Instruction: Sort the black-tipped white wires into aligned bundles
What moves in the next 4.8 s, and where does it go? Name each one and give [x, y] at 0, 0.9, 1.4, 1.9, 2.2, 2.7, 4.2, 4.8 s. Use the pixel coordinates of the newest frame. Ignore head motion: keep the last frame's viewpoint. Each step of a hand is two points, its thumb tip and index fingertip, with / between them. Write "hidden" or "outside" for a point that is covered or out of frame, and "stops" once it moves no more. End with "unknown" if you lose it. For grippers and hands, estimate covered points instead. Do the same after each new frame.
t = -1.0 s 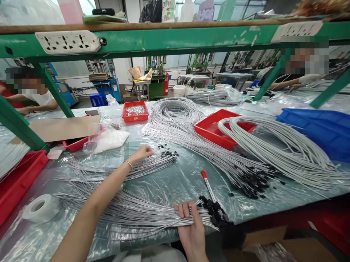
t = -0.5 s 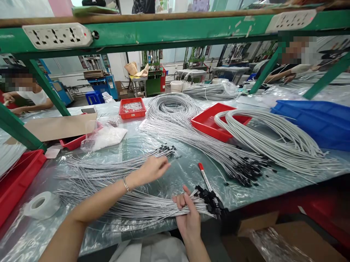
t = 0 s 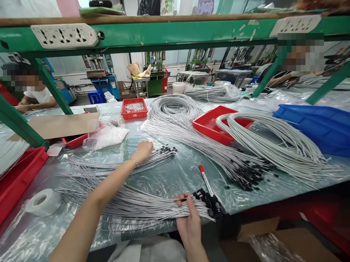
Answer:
thick bundle of black-tipped white wires: [145, 207] [145, 207] [140, 210] [137, 211] [142, 206] [143, 205] [144, 207] [135, 203]
black-tipped white wire: hidden [113, 160] [131, 192] [136, 200] hidden hidden hidden hidden
black-tipped white wire: hidden hidden hidden hidden hidden hidden [116, 162] [135, 203]
left hand: [157, 151]/[155, 152] [150, 143]/[150, 147] [170, 191]/[164, 200] [177, 203]/[168, 213] [157, 153]/[155, 156] [154, 145]/[154, 145] [153, 145]/[151, 148] [176, 206]/[181, 204]
right hand: [189, 197]/[186, 197] [186, 196]/[184, 190] [187, 193]/[184, 187] [190, 196]/[185, 195] [189, 197]/[186, 199] [189, 195]/[186, 198] [186, 197]/[185, 192] [187, 196]/[184, 195]

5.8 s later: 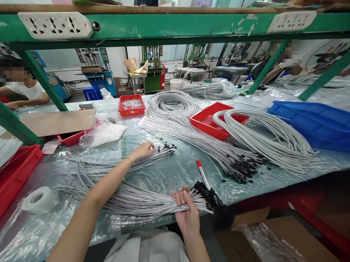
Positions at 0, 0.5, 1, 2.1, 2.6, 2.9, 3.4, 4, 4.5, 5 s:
thick bundle of black-tipped white wires: [143, 203] [142, 202] [135, 195] [142, 200] [140, 202] [140, 200] [142, 200] [139, 206] [139, 206] [139, 203]
black-tipped white wire: [116, 163] [123, 167] [136, 196] hidden hidden hidden hidden hidden hidden hidden
black-tipped white wire: hidden hidden hidden [111, 155] [107, 157] [130, 181] hidden hidden hidden hidden
black-tipped white wire: hidden hidden hidden hidden hidden hidden [119, 162] [130, 187] [128, 176] [134, 170]
left hand: [157, 151]/[154, 152] [164, 152]/[163, 159] [177, 193]/[175, 196] [147, 138]/[147, 143] [147, 137]/[144, 140] [172, 174]/[169, 180] [160, 148]/[158, 149] [177, 184]/[175, 183] [168, 185]/[167, 169] [168, 168]/[167, 168]
right hand: [184, 192]/[183, 188] [185, 190]/[182, 183] [184, 187]/[182, 188] [183, 188]/[181, 182] [182, 189]/[181, 182] [183, 188]/[181, 180] [187, 187]/[185, 189] [184, 188]/[182, 183] [187, 197]/[185, 199] [187, 190]/[185, 187]

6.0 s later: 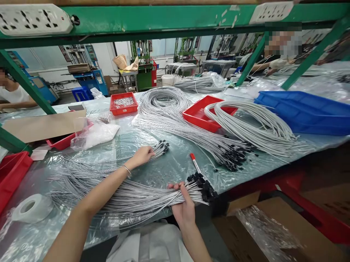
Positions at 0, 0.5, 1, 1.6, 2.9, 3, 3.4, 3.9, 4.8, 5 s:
black-tipped white wire: [114, 167] [113, 160] [134, 196] hidden hidden hidden hidden hidden hidden hidden
black-tipped white wire: hidden hidden hidden hidden [113, 166] [114, 164] [126, 174] hidden hidden hidden
left hand: [155, 152]/[152, 155] [154, 146]/[150, 149] [168, 186]/[167, 187] [157, 152]/[155, 152] [158, 156]/[155, 156] [154, 149]/[152, 151] [163, 163]/[161, 163] [160, 159]/[158, 159] unknown
right hand: [182, 185]/[181, 187] [181, 184]/[181, 186] [182, 183]/[179, 179] [183, 184]/[181, 185] [181, 183]/[179, 184] [181, 184]/[180, 187] [180, 183]/[178, 176] [182, 187]/[180, 188] [180, 184]/[179, 178] [180, 184]/[179, 178]

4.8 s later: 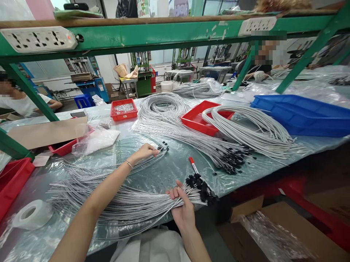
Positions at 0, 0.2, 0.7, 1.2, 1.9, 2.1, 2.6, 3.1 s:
thick bundle of black-tipped white wires: [136, 205] [136, 204] [134, 209] [136, 204] [129, 214] [133, 213] [136, 207] [136, 210]
black-tipped white wire: hidden [115, 166] [132, 199] hidden hidden hidden hidden hidden
black-tipped white wire: hidden hidden hidden [115, 172] [130, 204] hidden hidden hidden
black-tipped white wire: hidden hidden hidden [120, 181] [120, 181] [123, 192] hidden hidden
black-tipped white wire: hidden hidden hidden hidden hidden hidden [116, 172] [131, 184]
right hand: [179, 188]/[178, 183] [179, 188]/[178, 182] [179, 188]/[177, 186] [180, 188]/[179, 187] [178, 189]/[179, 183] [179, 189]/[177, 191] [180, 189]/[179, 189] [181, 189]/[180, 188]

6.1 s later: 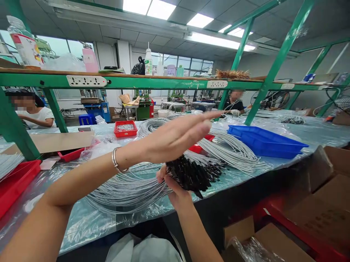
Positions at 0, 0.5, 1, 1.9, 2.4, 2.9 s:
thick bundle of black-tipped white wires: [123, 195] [123, 194] [127, 183] [122, 86] [145, 106] [151, 111]
left hand: [212, 138]/[222, 133] [225, 158]/[227, 160] [167, 150]/[164, 116] [95, 2]/[90, 11] [151, 71]/[147, 77] [156, 83]/[152, 83]
right hand: [165, 177]/[164, 177] [159, 174]/[157, 177] [160, 155]/[161, 156] unknown

